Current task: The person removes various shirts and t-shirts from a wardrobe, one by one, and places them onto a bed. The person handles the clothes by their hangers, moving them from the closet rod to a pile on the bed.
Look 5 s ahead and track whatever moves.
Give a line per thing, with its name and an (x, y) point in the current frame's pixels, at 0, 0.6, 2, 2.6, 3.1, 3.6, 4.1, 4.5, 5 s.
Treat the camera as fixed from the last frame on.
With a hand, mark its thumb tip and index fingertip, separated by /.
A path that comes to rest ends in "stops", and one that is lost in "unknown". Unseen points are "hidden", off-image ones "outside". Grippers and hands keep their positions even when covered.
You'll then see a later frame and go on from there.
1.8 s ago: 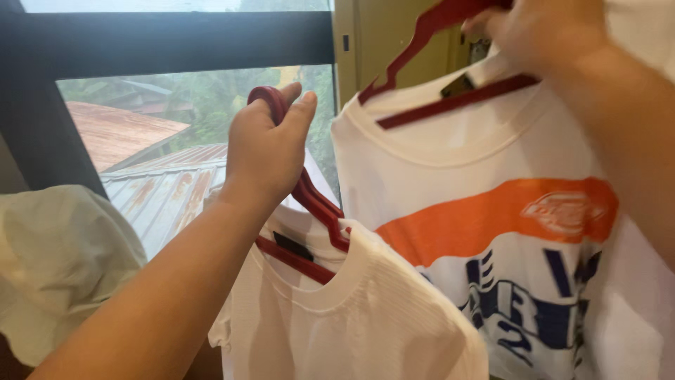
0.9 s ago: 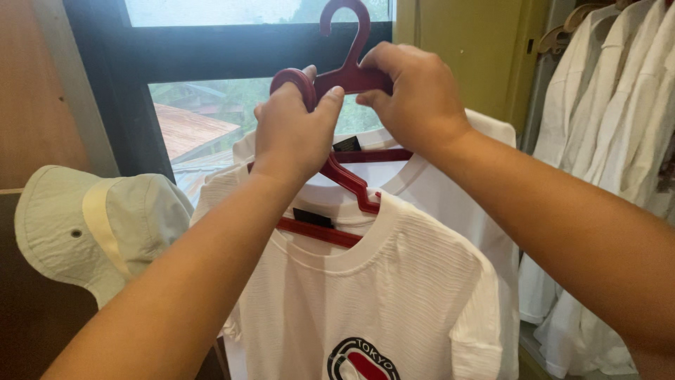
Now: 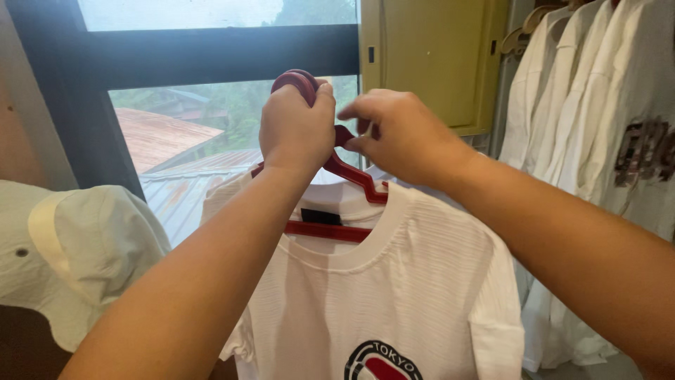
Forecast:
white Tokyo logo t-shirt on red hanger: (369, 311) (395, 275) (498, 241) (482, 251) (457, 268) (403, 317) (320, 379) outside outside
white orange-striped t-shirt on red hanger: (438, 197) (488, 202) (614, 193) (585, 194) (563, 210) (520, 262) (452, 322) (422, 339) outside
white dark-lettered t-shirt on red hanger: (638, 174) (638, 174) (631, 173) (635, 160) (630, 178) (575, 207) (473, 218) (424, 240) (377, 348)
left hand: (327, 83)/(319, 99) (374, 74)/(372, 94) (483, 72)/(472, 80) (468, 81)/(458, 89) (441, 86)/(432, 89) (382, 109)/(373, 101) (301, 117)/(298, 98) (270, 126)/(267, 107) (220, 190)/(234, 193)
right hand: (351, 148)/(343, 123) (433, 148)/(439, 156) outside outside outside (565, 14)/(553, 22) (448, 48)/(438, 63) (373, 126)/(346, 137) (310, 272)/(287, 264)

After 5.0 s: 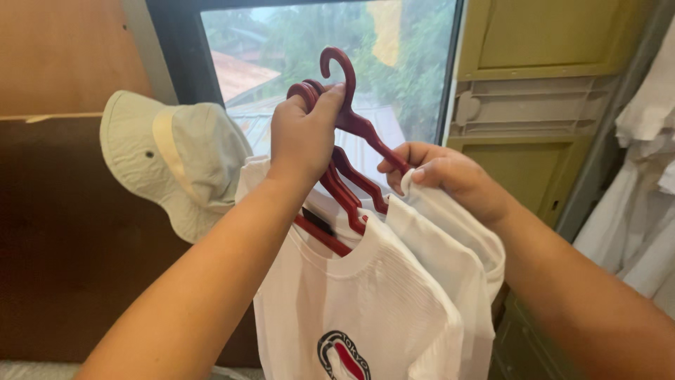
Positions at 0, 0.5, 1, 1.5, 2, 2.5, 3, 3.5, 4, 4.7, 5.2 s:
white Tokyo logo t-shirt on red hanger: (353, 311) (328, 371) outside outside outside outside outside outside outside hidden hidden
white orange-striped t-shirt on red hanger: (448, 280) (410, 334) outside outside outside outside outside hidden hidden hidden hidden
white dark-lettered t-shirt on red hanger: (475, 248) (408, 341) outside outside outside outside outside outside outside outside outside
left hand: (337, 87)/(342, 97) (312, 141)/(327, 155) (331, 210)/(343, 223) (273, 259)/(264, 245) outside/(170, 373) outside outside outside outside outside outside
right hand: (416, 174)/(388, 168) (353, 241)/(330, 238) (320, 316)/(310, 309) (290, 328)/(280, 322) (183, 378)/(176, 373) outside outside outside outside outside outside

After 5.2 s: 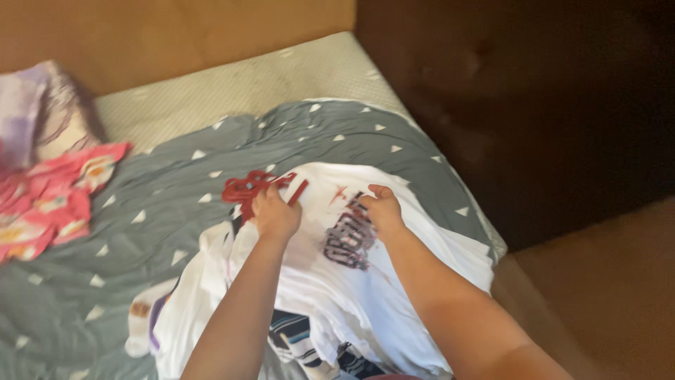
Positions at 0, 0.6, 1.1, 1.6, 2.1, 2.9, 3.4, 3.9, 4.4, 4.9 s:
white dark-lettered t-shirt on red hanger: (359, 253) (445, 274) (445, 274) (445, 274) hidden hidden hidden hidden hidden hidden
left hand: (299, 205)/(274, 184) (506, 213)/(492, 154) outside unknown
right hand: (360, 198)/(369, 187) (539, 196)/(569, 182) outside unknown

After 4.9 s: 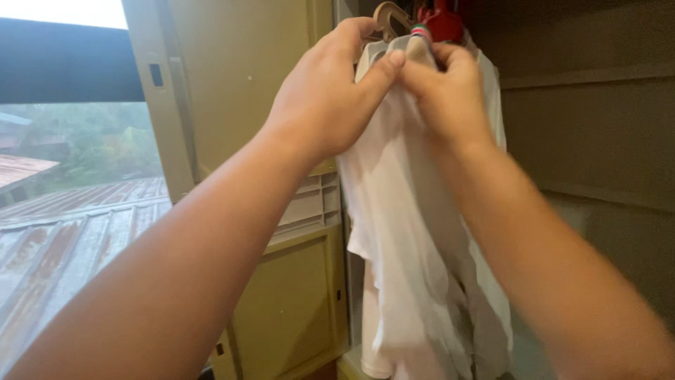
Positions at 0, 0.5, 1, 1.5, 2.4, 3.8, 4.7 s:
cream striped-collar polo on red hanger: (422, 237) (302, 304) (288, 302) (246, 290) (295, 296) (257, 342) (348, 324)
white GAFFER t-shirt on red hanger: (490, 127) (490, 127) (490, 127) (451, 189) (468, 182) (498, 258) (522, 253)
left hand: (400, 58)/(367, 28) (280, 102)/(267, 63) (246, 100)/(241, 76) (216, 86)/(234, 64) (245, 116)/(258, 101) (209, 170)/(222, 143) (349, 172)/(355, 154)
right hand: (399, 63)/(411, 50) (226, 145)/(274, 96) (399, 64)/(397, 62) (470, 23)/(469, 35) (474, 11)/(474, 7) (536, 50)/(532, 51) (555, 87)/(548, 79)

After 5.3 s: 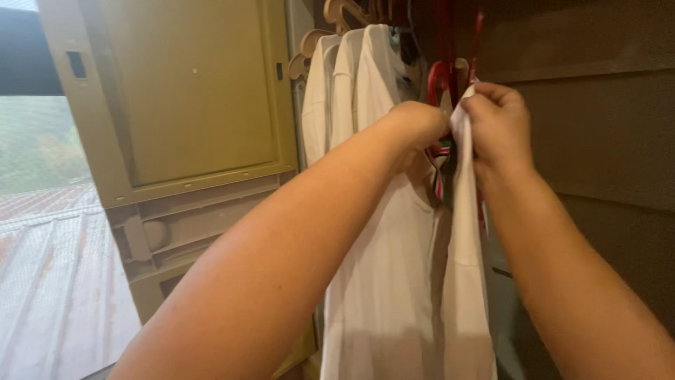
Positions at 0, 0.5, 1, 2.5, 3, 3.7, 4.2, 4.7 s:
cream striped-collar polo on red hanger: (385, 296) (380, 278) (370, 268) (298, 301) outside hidden hidden hidden
white GAFFER t-shirt on red hanger: (466, 253) (451, 234) (446, 233) (423, 259) outside outside outside outside
empty red plastic hanger: (448, 32) (448, 32) (411, 27) hidden hidden outside outside outside
left hand: (451, 125)/(451, 135) (433, 144)/(431, 138) (427, 141)/(422, 125) (378, 146)/(386, 107) (182, 249)/(217, 168) outside outside outside
right hand: (469, 94)/(475, 82) (474, 73)/(476, 72) outside unknown

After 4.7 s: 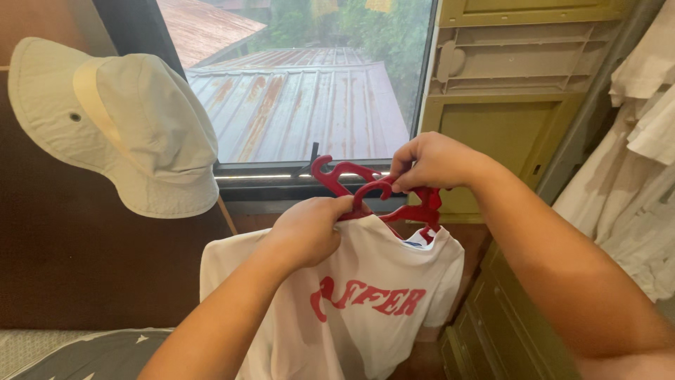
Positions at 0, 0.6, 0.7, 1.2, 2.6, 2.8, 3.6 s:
cream striped-collar polo on red hanger: (227, 269) (229, 268) (229, 268) (239, 314) (242, 347) outside outside
white GAFFER t-shirt on red hanger: (359, 311) (369, 317) (369, 311) (348, 305) (372, 344) (362, 346) outside
empty red plastic hanger: (395, 195) (421, 165) (416, 155) (474, 165) (496, 179) (448, 166) (160, 299)
left hand: (330, 231)/(357, 211) (333, 240)/(367, 219) (333, 241)/(367, 220) (296, 244)/(331, 223) (297, 285)/(324, 263) (267, 301)/(296, 273) outside/(80, 375)
right hand: (399, 187)/(397, 182) (425, 150)/(428, 145) (421, 145)/(424, 139) (489, 143)/(482, 138) (487, 145)/(487, 147) (441, 133)/(440, 137) (128, 323)/(144, 323)

